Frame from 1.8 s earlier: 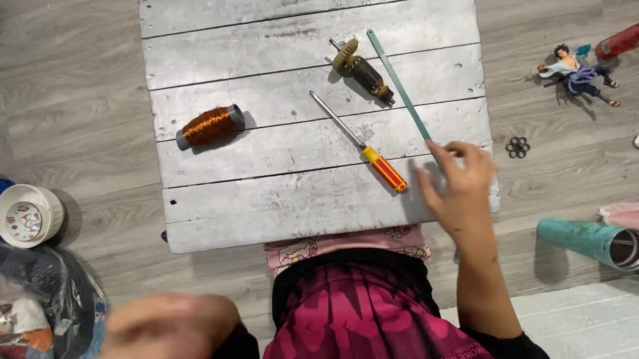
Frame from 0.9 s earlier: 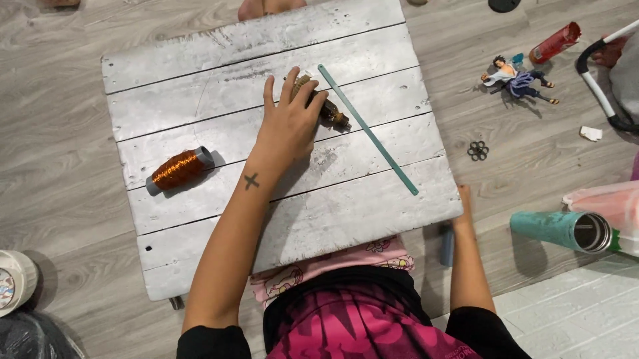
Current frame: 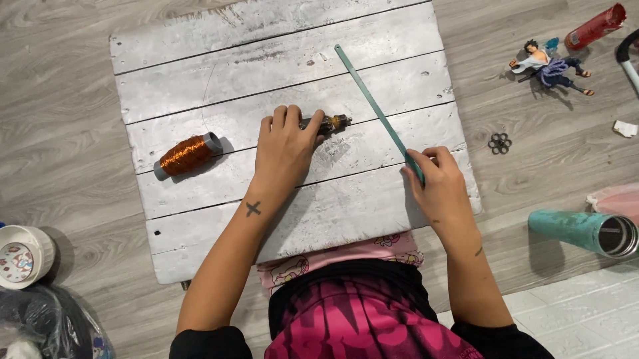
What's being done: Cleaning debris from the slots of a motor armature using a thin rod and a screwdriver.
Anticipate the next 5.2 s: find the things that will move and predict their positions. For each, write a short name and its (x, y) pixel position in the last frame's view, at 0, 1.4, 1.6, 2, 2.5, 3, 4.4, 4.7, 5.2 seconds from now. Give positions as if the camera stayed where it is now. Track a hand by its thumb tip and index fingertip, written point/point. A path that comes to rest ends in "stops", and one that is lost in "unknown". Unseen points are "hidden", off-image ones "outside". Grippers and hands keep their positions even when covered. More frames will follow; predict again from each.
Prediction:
motor armature: (312, 126) (307, 127) (307, 128) (306, 127) (306, 126) (305, 125) (302, 114) stops
teal hacksaw blade: (380, 115) (318, 107) (319, 108) (318, 108) (336, 152) (337, 153) (349, 175) (344, 171) (353, 180)
left hand: (322, 134)/(320, 113) (317, 134)/(307, 113) (316, 135)/(308, 110) (316, 132)/(307, 114) (315, 132)/(307, 115) (315, 130)/(305, 113) (312, 125)/(298, 108) (311, 124)/(299, 106) (310, 120)/(299, 102)
right hand: (406, 169)/(408, 153) (339, 178)/(334, 138) (338, 174)/(334, 137) (344, 174)/(335, 134) (365, 217)/(352, 178) (362, 222)/(351, 180) (376, 241)/(375, 195) (370, 237)/(368, 193) (379, 244)/(376, 198)

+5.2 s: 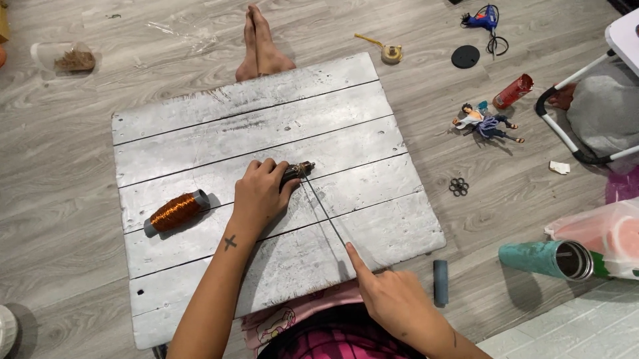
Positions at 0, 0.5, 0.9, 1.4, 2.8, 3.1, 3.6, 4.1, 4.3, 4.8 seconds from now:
teal hacksaw blade: (333, 227) (316, 172) (301, 148) (294, 148) (302, 168) (293, 145) (310, 186) (308, 184) (293, 153) (310, 190)
right hand: (362, 284)/(355, 241) (342, 233)/(331, 197) (319, 202)/(315, 168) (317, 209)/(309, 174) (329, 226)/(319, 190) (320, 206)/(310, 173) (340, 251)/(329, 213) (341, 250)/(327, 214) (329, 220)/(315, 183) (345, 260)/(329, 221)

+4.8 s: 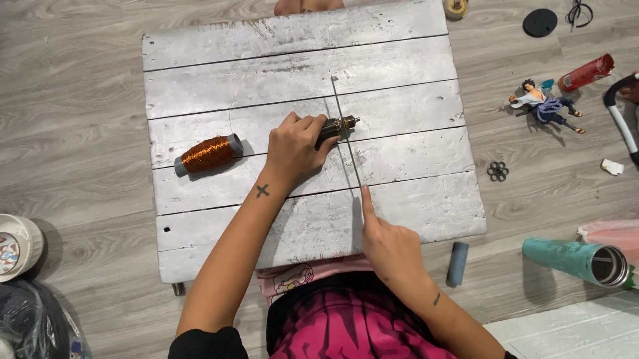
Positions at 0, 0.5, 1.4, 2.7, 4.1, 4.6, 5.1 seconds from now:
motor armature: (326, 129) (327, 129) (328, 131) (328, 132) (313, 105) (317, 105) (307, 102)
teal hacksaw blade: (349, 148) (336, 95) (344, 125) (335, 99) (289, 95) stops
left hand: (337, 137)/(323, 119) (337, 137)/(323, 120) (336, 138)/(325, 121) (337, 139)/(327, 121) (327, 105)/(317, 96) (328, 99)/(325, 100) (326, 94)/(322, 98)
right hand: (376, 227)/(365, 184) (361, 174)/(352, 131) (366, 207)/(360, 166) (365, 165)/(353, 124) (365, 83)/(358, 91) (366, 86)/(358, 88) (360, 87)/(351, 85)

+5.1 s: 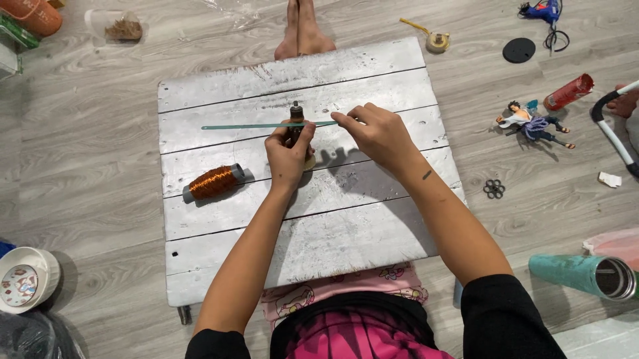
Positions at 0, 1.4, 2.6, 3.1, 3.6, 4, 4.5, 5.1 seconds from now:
motor armature: (297, 132) (303, 130) (312, 133) (305, 131) (307, 170) (321, 211) (327, 193) (327, 174)
teal hacksaw blade: (277, 126) (277, 122) (282, 129) (288, 119) (389, 135) (399, 181) (402, 155) (340, 145)
left hand: (312, 123)/(310, 128) (315, 131)/(314, 141) (327, 132)/(324, 129) (318, 130)/(315, 124) (323, 181)/(318, 158) (318, 224)/(321, 202) (325, 204)/(332, 186) (330, 182)/(330, 164)
right hand: (341, 116)/(333, 115) (344, 113)/(334, 117) (354, 114)/(348, 117) (364, 114)/(358, 116) (389, 214)/(379, 212) (386, 245)/(377, 239) (387, 214)/(373, 222) (354, 206)/(352, 176)

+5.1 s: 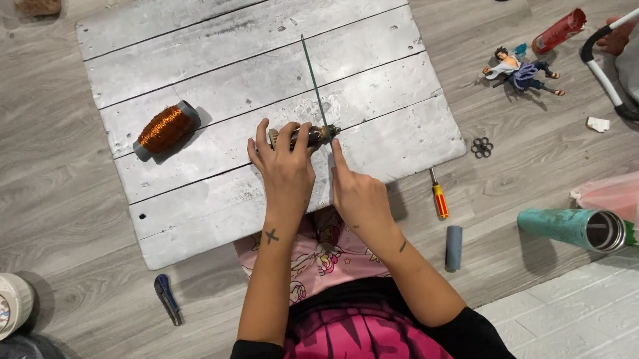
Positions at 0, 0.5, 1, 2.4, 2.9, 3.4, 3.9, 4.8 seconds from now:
teal hacksaw blade: (319, 102) (318, 102) (318, 105) (325, 138) (317, 103) (333, 157) (341, 174) (322, 123)
right hand: (339, 171)/(335, 137) (336, 171)/(331, 136) (338, 176)/(333, 140) (349, 209)/(341, 173) (337, 172)/(332, 134) (353, 220)/(346, 184) (364, 235)/(356, 197) (342, 178)/(337, 145)

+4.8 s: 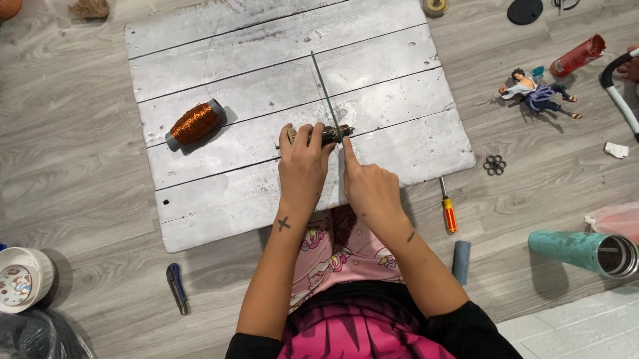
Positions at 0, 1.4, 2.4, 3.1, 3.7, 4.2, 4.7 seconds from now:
motor armature: (319, 136) (310, 171) (312, 127) (313, 146) (322, 152) stops
teal hacksaw blade: (334, 117) (386, 137) (341, 151) (367, 117) (467, 79) (484, 113) (476, 122)
white plank table: (293, 105) (293, 105) (293, 105) (293, 105) (281, 108) (292, 109) (285, 122)
left hand: (334, 141)/(320, 125) (322, 179)/(321, 156) (324, 143)/(317, 123) (327, 154)/(320, 128) (180, 222)/(147, 208) (176, 218)/(155, 206) unknown
right hand: (352, 169)/(348, 138) (396, 212)/(399, 175) (364, 211)/(351, 177) (382, 184)/(394, 149) (460, 131)/(454, 123) (474, 166)/(466, 155) (467, 175)/(461, 166)

